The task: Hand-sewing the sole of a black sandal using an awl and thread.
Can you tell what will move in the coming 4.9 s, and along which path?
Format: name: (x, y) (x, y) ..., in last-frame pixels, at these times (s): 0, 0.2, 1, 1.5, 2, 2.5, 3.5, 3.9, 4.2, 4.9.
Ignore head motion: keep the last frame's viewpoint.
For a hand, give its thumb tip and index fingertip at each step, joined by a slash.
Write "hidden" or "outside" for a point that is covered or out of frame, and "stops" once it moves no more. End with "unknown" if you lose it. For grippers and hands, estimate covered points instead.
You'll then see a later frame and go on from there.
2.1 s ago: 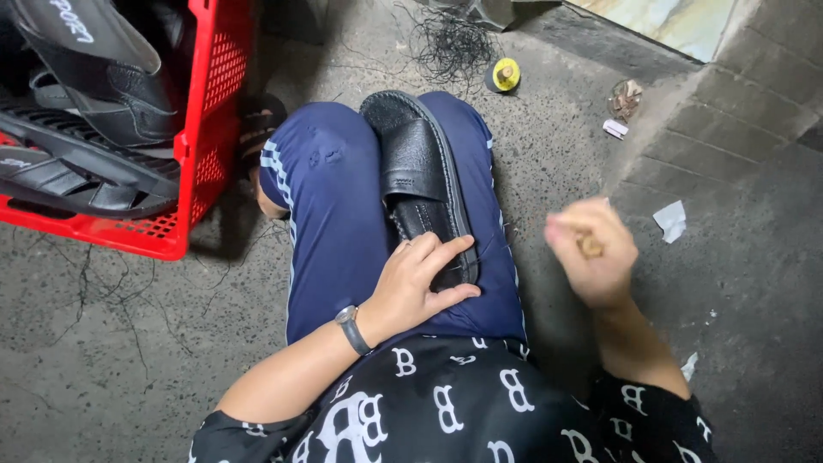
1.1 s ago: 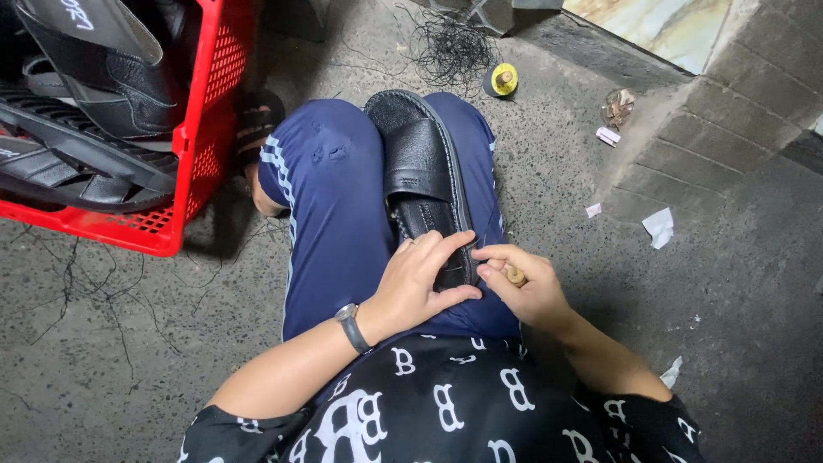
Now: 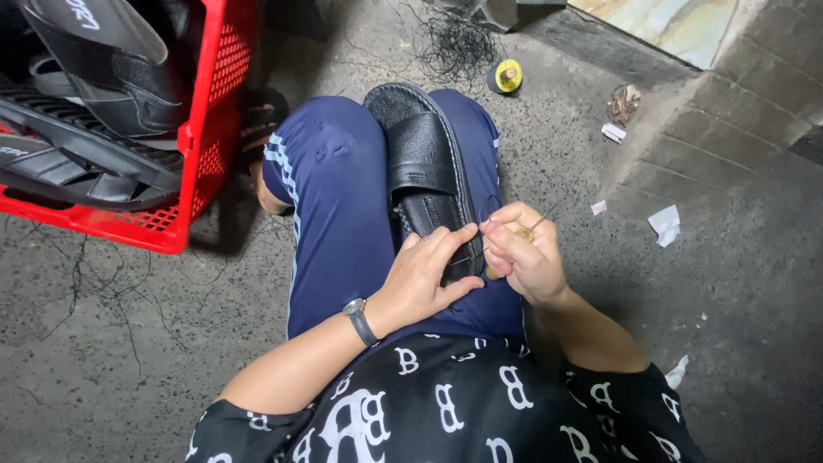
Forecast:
wooden-handled awl: (517, 235) (534, 248) (535, 250) (570, 245) (613, 231) (528, 253) (473, 259) (513, 270) (509, 259) (508, 263)
black sewing thread: hidden hidden (488, 223) (491, 231) (347, 231) hidden hidden hidden (358, 236) (343, 242)
left hand: (478, 284)/(475, 227) (479, 289)/(474, 229) (473, 265)/(482, 255) (464, 276)/(464, 258) (230, 204)/(249, 207) (450, 285)/(443, 300) (451, 274)/(415, 267) (466, 276)/(466, 282) (238, 198)/(206, 193) (463, 273)/(456, 248)
right hand: (492, 226)/(485, 226) (492, 235)/(485, 234) (510, 241)/(511, 253) (527, 243)/(527, 231) (580, 224)/(577, 219) (495, 251)/(485, 229) (468, 254)/(455, 235) (493, 288)/(486, 278) (502, 258)/(472, 252) (509, 269)/(470, 256)

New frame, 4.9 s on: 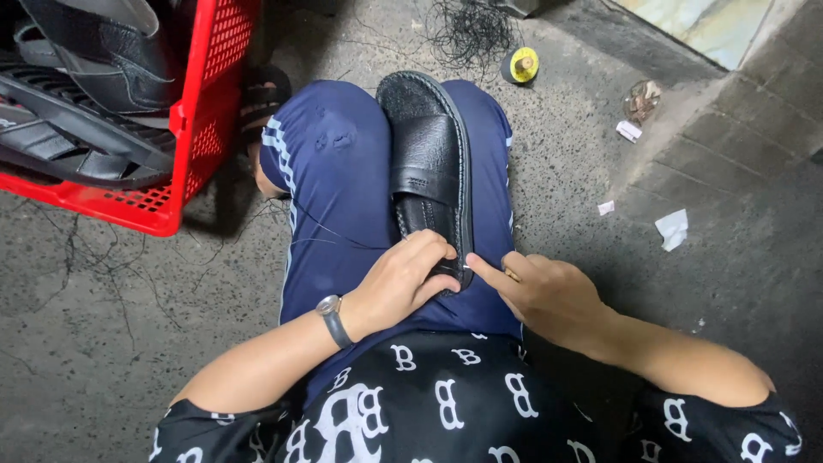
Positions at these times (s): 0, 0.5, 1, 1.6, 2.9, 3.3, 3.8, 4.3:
black slide sandal: (428, 177) (424, 174) (428, 173) (433, 174) (434, 174) (430, 178) (432, 177) (439, 192)
wooden-handled awl: (509, 273) (465, 267) (488, 270) (519, 275) (490, 271) (467, 280) (484, 275) hidden
black sewing thread: (337, 240) (337, 240) (336, 253) (335, 265) (341, 267) (348, 272) (347, 270) hidden
left hand: (461, 282)/(455, 256) (456, 284)/(448, 258) (446, 298)/(456, 303) (475, 287)/(474, 248) (467, 281)/(476, 242) (469, 296)/(470, 241) (468, 297)/(471, 240) (483, 307)/(478, 307)
right hand: (510, 278)/(470, 263) (476, 273)/(457, 251) (473, 278)/(468, 262) (511, 276)/(476, 262) (494, 277)/(488, 261) (477, 288)/(474, 290) (485, 282)/(483, 273) (744, 328)/(714, 292)

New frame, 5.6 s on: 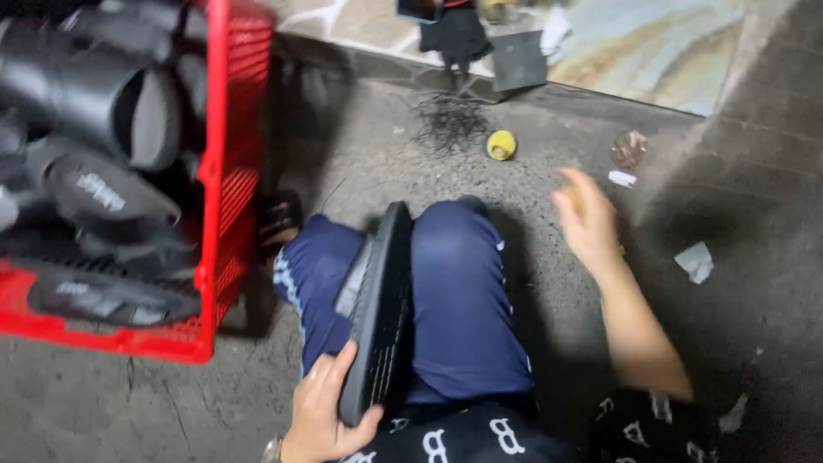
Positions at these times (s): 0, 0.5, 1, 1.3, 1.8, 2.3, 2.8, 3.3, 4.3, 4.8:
black slide sandal: (374, 311) (387, 306) (387, 306) (387, 306) (387, 306) (387, 306) (387, 306) (373, 308) (381, 306) (381, 291)
wooden-handled awl: (572, 199) (538, 262) (518, 299) (518, 276) (536, 371) (539, 438) (545, 415) (494, 446) (439, 426) (414, 425)
green plastic chair: hidden (507, 326) (494, 316) (493, 303) hidden hidden hidden hidden (314, 368) (314, 368)
right hand: (559, 196)/(556, 173) (522, 334)/(515, 340) (501, 303)/(505, 293) (510, 283)/(510, 286) (525, 390)/(521, 353) (543, 450)/(531, 408) (539, 405)/(522, 368) (481, 451)/(466, 408) (414, 431)/(397, 390) (403, 439)/(372, 423)

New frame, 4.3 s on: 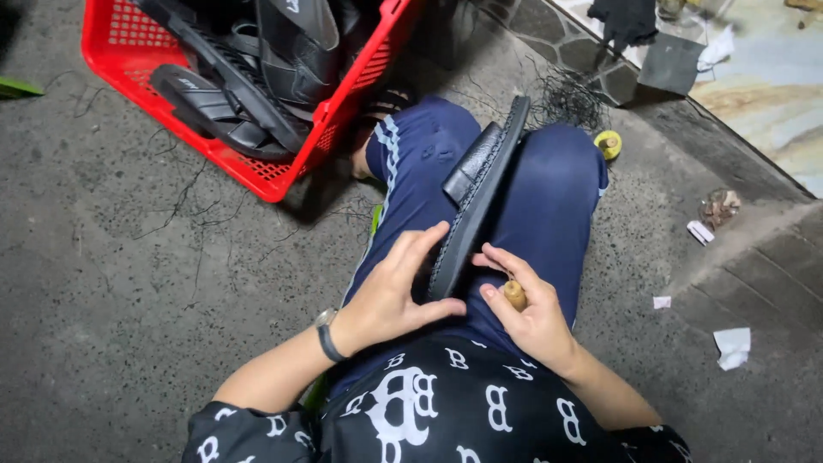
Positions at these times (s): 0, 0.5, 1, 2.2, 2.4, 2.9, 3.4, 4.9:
black slide sandal: (478, 193) (475, 189) (479, 195) (497, 214) (490, 255) (481, 277) (485, 242) (476, 238)
wooden-handled awl: (513, 292) (494, 278) hidden hidden (480, 341) (466, 357) hidden hidden
left hand: (460, 312)/(442, 222) (428, 287)/(424, 216) (433, 294)/(433, 224) (426, 326)/(442, 246) (429, 368)/(438, 294) (402, 355)/(409, 347) (396, 392)/(404, 393) (434, 357)/(431, 291)
right hand: (485, 290)/(487, 247) (477, 288)/(459, 259) (481, 286)/(455, 259) (459, 312)/(451, 281) (462, 347)/(474, 312) (453, 361)/(459, 342) (455, 350)/(454, 337) (467, 343)/(449, 316)

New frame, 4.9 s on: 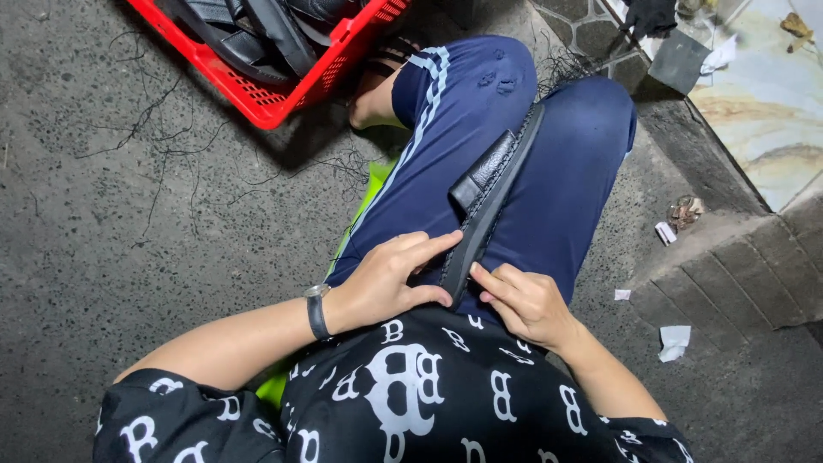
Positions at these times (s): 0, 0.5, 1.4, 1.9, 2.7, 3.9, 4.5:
black slide sandal: (491, 195) (492, 201) (494, 202) (497, 198) (496, 197) (503, 218) (493, 231)
left hand: (450, 304)/(459, 233) (438, 278)/(444, 252) (429, 270)/(444, 270) (436, 288)/(447, 262) (439, 281)/(458, 257) (479, 314)/(494, 266) (474, 326)/(484, 241)

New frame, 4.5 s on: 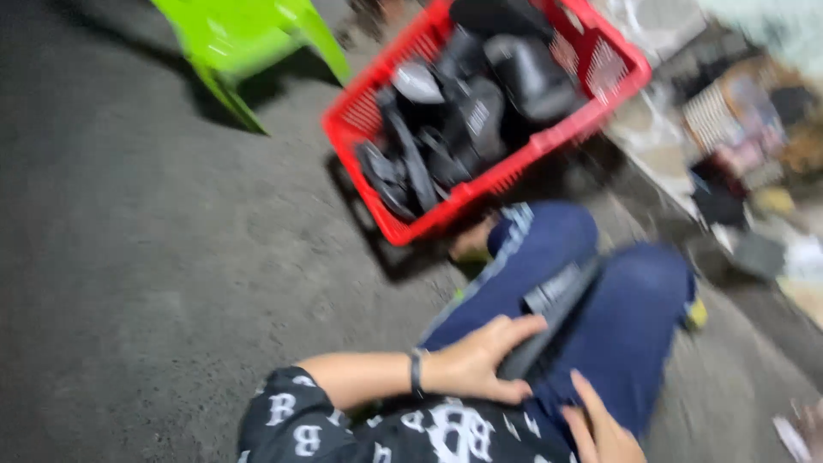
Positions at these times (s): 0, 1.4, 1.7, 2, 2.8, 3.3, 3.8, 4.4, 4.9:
black slide sandal: (550, 315) (563, 299) (564, 302) (564, 304) (557, 300) (560, 302) stops
wooden-handled awl: hidden (622, 456) (603, 458) (593, 442) hidden hidden hidden (564, 408) outside
black sewing thread: hidden hidden (556, 401) (556, 399) (559, 412) (554, 384) (550, 380) (537, 380) (579, 382)
left hand: (526, 393)/(543, 324) (541, 388)/(575, 342) (541, 390)/(575, 342) (541, 391)/(573, 343) (530, 381)/(561, 337) (530, 381)/(562, 337) (530, 382)/(563, 337) (530, 385)/(561, 339) (529, 388)/(565, 329)
right hand: (568, 414)/(577, 373) (599, 460)/(599, 412) (585, 461)/(593, 406) (576, 448)/(587, 394) outside (589, 430)/(579, 386) (580, 428)/(567, 388) (557, 413)/(559, 374) outside

